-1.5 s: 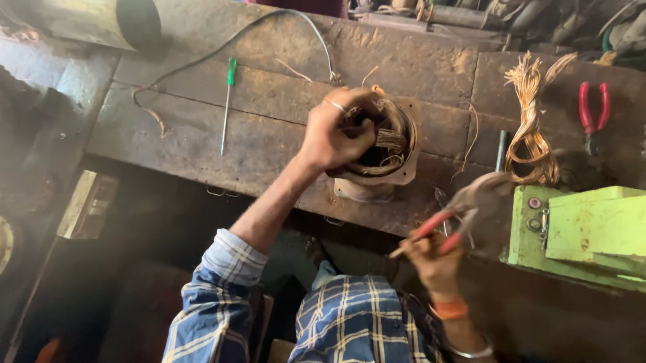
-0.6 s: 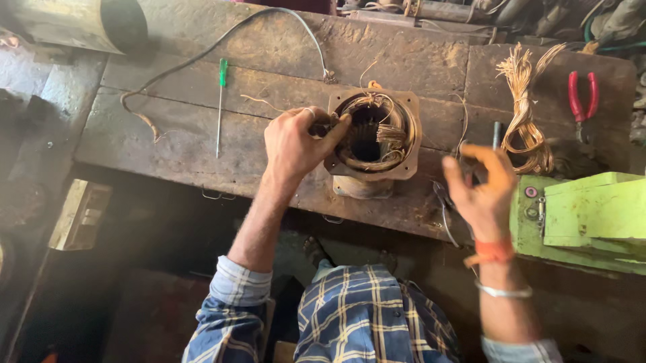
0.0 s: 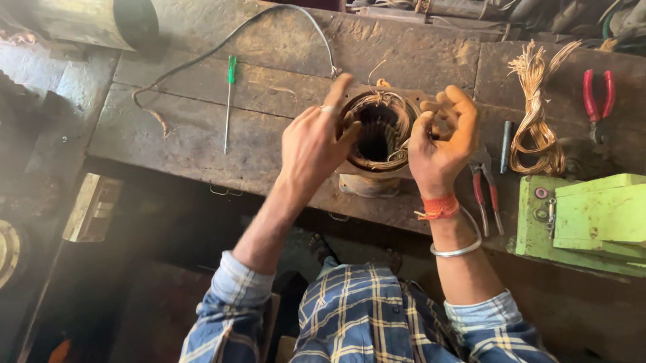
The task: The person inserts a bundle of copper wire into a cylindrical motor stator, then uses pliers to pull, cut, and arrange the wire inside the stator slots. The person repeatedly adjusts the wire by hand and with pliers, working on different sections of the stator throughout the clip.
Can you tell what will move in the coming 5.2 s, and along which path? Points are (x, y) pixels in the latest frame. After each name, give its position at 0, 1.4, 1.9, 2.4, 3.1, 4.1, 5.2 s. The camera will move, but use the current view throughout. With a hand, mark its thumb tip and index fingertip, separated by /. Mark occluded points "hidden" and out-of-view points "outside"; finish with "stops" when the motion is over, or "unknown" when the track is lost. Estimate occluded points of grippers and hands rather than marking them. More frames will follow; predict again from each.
motor stator with copper windings: (378, 133) (379, 135) (381, 122) (374, 128) (367, 146) (378, 128) (378, 126)
left hand: (356, 125)/(346, 83) (357, 119)/(346, 122) (360, 27)/(335, 42) (340, 123)/(344, 103) (363, 155)/(346, 123) (362, 172)/(363, 85) (365, 140)/(369, 132)
right hand: (431, 113)/(451, 89) (415, 106)/(423, 110) (412, 101)/(421, 103) (344, 125)/(351, 99) (342, 120)/(350, 114) (389, 171)/(428, 83) (390, 146)/(406, 75)

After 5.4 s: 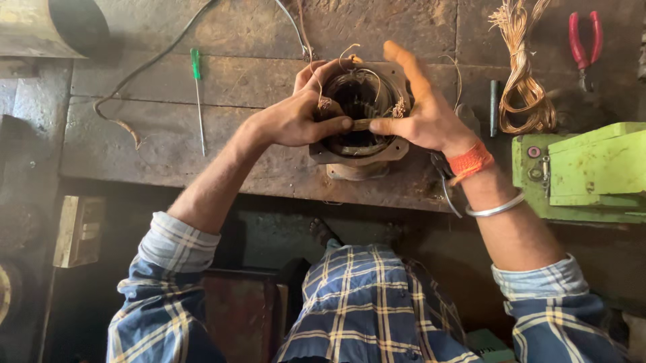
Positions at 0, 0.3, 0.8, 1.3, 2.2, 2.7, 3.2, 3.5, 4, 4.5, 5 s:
red-handled cable cutter: (468, 121) (468, 121) (468, 121) (484, 141) (451, 160) (467, 148) (422, 115) (344, 116) (348, 129) (364, 177) (351, 148)
motor stator with copper windings: (359, 113) (358, 109) (355, 109) (360, 111) (352, 112) (351, 110) (351, 110) (358, 112) (345, 114) stops
left hand: (343, 131)/(344, 121) (353, 121)/(344, 113) (347, 129)/(342, 122) (345, 131)/(345, 122) (351, 135)/(343, 123) (349, 122)/(343, 113) (314, 78)/(335, 91) (345, 118)/(339, 74) (352, 67)/outside (381, 192)/(374, 48) (400, 148)/(371, 76)
right hand: (374, 129)/(392, 45) (394, 120)/(413, 65) (478, 211)/(485, 194) (464, 188)/(475, 181) (474, 222)/(484, 210) (522, 111)/(503, 127) outside/(605, 221) (507, 270)/(425, 211) (334, 224)/(361, 221) (344, 247)/(433, 31) (328, 192)/(342, 101)

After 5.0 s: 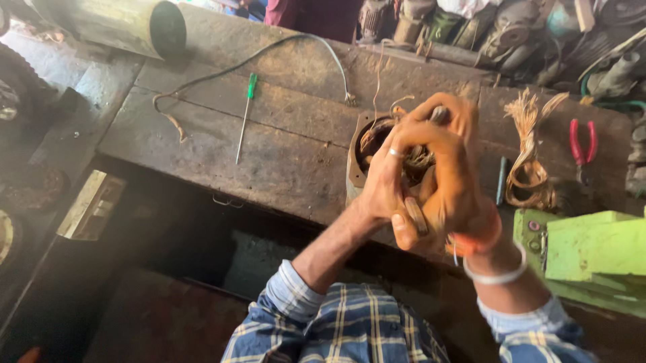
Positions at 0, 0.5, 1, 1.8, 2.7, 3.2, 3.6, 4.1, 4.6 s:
red-handled cable cutter: (419, 166) (406, 177) (382, 191) (389, 190) (458, 232) (491, 219) (490, 216) (488, 209) (488, 209)
motor stator with copper windings: (394, 156) (394, 156) (394, 156) (394, 156) (397, 139) (401, 139) (395, 141) (395, 141) (394, 146)
left hand: (436, 186)/(422, 122) (435, 194)/(411, 125) (404, 186)/(395, 150) (332, 197)/(357, 180) (377, 151)/(383, 133) (368, 139)/(362, 132) (375, 147)/(365, 152) (372, 159)/(371, 149) (377, 173)/(366, 168)
right hand: (385, 203)/(417, 131) (384, 281)/(432, 115) (358, 212)/(369, 176) (383, 224)/(364, 224) (421, 253)/(423, 256) (476, 252)/(496, 247) (424, 182)/(480, 142) (419, 142)/(464, 95) (415, 143)/(451, 111)

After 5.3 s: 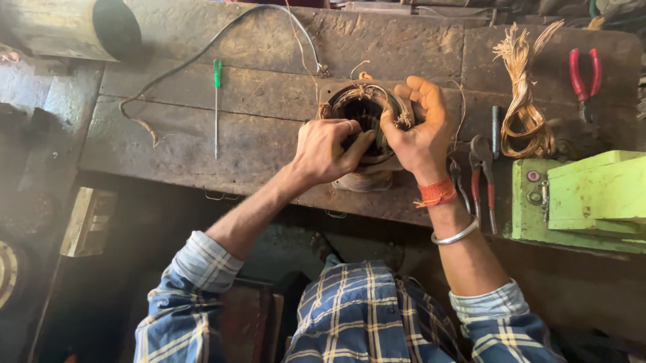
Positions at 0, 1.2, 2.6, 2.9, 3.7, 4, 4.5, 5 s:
bare steel side-cutting pliers: (456, 182) (456, 182) (456, 182) (456, 182) (447, 183) (466, 206) (428, 212) (434, 212)
motor stator with copper windings: (364, 128) (359, 140) (361, 135) (361, 132) (368, 125) (381, 127) (386, 130) (375, 122)
left hand: (371, 138)/(357, 143) (366, 182)/(346, 148) (349, 154)/(346, 139) (356, 154)/(355, 136) (366, 142)/(358, 136) (366, 150)/(369, 139) (378, 149)/(383, 139) (367, 150)/(373, 127)
right hand: (386, 113)/(409, 82) (349, 169)/(369, 161) (361, 152)/(369, 142) (389, 120)/(386, 110) (447, 204)/(453, 202) (459, 232)/(455, 207) (428, 233)/(410, 207) (437, 255)/(419, 211)

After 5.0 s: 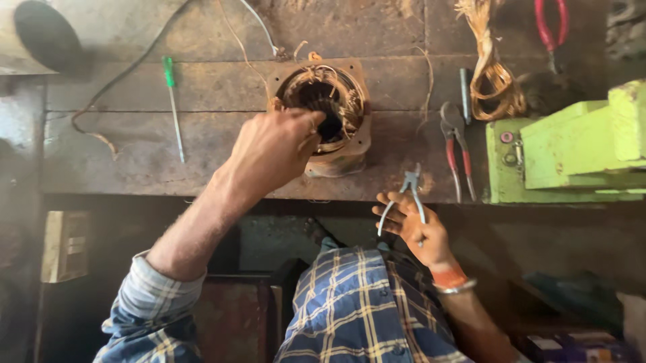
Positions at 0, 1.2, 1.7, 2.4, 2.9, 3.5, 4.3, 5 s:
bare steel side-cutting pliers: (407, 192) (317, 170) (315, 179) (315, 171) (314, 174) (320, 169) (307, 172) (322, 173)
left hand: (319, 140)/(322, 114) (297, 148)/(314, 126) (303, 141)/(316, 127) (304, 147)/(319, 129) (307, 147)/(319, 135) (294, 154)/(312, 129) (297, 143)/(310, 122) (309, 156)/(319, 129)
right hand: (413, 236)/(391, 194) (337, 238)/(296, 186) (335, 244)/(296, 186) (330, 242)/(297, 182) (322, 233)/(299, 186) (319, 213)/(311, 208) (328, 239)/(293, 184) (325, 221)/(309, 191)

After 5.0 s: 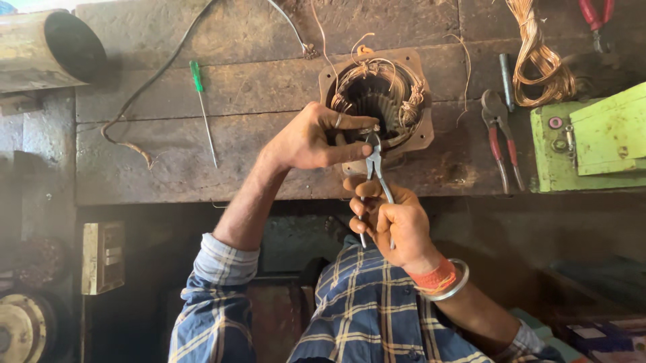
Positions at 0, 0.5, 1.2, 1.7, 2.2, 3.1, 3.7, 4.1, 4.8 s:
bare steel side-cutting pliers: (374, 169) (393, 165) (450, 172) (459, 171) (459, 171) (459, 171) (459, 171) (459, 171) (458, 162)
motor stator with copper windings: (376, 105) (382, 101) (361, 110) (374, 116) (376, 117) (376, 119) (385, 118) (384, 119) (379, 115)
left hand: (365, 152)/(373, 124) (363, 150)/(374, 116) (324, 116)/(263, 67) (340, 119)/(297, 76) (361, 158)/(358, 32) (372, 160)/(389, 38) (378, 146)/(391, 52) (372, 130)/(383, 55) (371, 133)/(361, 54)
right hand: (378, 218)/(362, 189) (377, 188)/(376, 190) (442, 191)/(451, 180) (396, 138)/(450, 68) (386, 125)/(422, 31) (387, 156)/(387, 46) (393, 139)/(395, 52) (391, 126)/(398, 40) (458, 188)/(471, 179)

